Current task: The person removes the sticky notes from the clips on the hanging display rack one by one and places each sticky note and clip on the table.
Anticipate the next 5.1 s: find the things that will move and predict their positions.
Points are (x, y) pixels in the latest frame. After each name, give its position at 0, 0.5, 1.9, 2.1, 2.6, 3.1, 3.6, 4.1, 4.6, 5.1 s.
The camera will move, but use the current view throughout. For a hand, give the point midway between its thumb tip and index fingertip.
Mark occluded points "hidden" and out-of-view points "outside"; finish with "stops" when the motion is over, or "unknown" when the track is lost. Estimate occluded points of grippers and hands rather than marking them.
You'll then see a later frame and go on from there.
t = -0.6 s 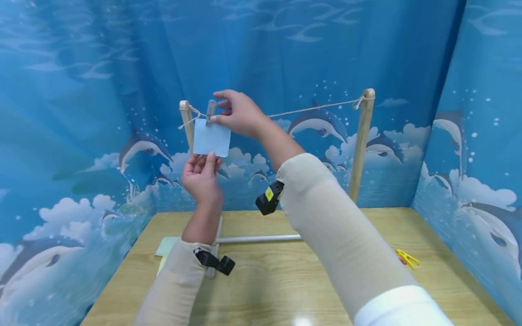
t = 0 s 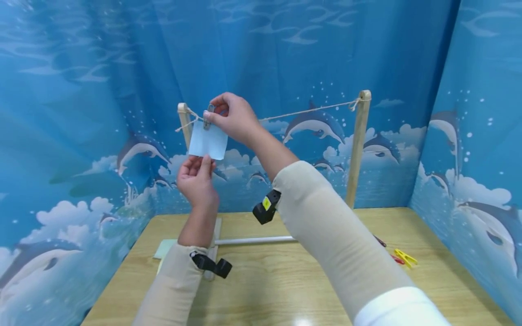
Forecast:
light blue square sticky note: (208, 140) (209, 140) (220, 149) (220, 152) (222, 161) (221, 167) (220, 175) (221, 184) (216, 198) (209, 209)
gray clothespin: (209, 117) (215, 117) (250, 123) (255, 132) (274, 148) (288, 157) (310, 171) (326, 188) (343, 202) (358, 215)
left hand: (200, 152) (200, 152) (207, 160) (208, 163) (208, 170) (207, 177) (207, 186) (209, 196) (205, 209) (199, 218)
right hand: (207, 109) (216, 105) (254, 121) (259, 130) (280, 146) (297, 155) (319, 169) (337, 186) (354, 200) (369, 213)

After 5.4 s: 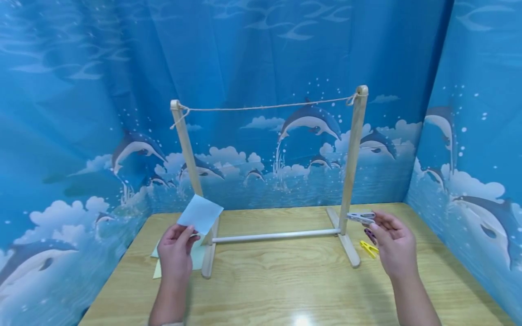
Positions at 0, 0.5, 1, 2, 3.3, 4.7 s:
light blue square sticky note: (200, 216) (194, 228) (181, 243) (148, 257) (143, 261) (149, 265)
gray clothespin: (360, 217) (371, 231) (395, 238) (430, 249) (423, 250) (421, 252)
left hand: (191, 224) (181, 236) (166, 251) (133, 266) (125, 272) (129, 271)
right hand: (372, 218) (380, 229) (402, 242) (433, 254) stops

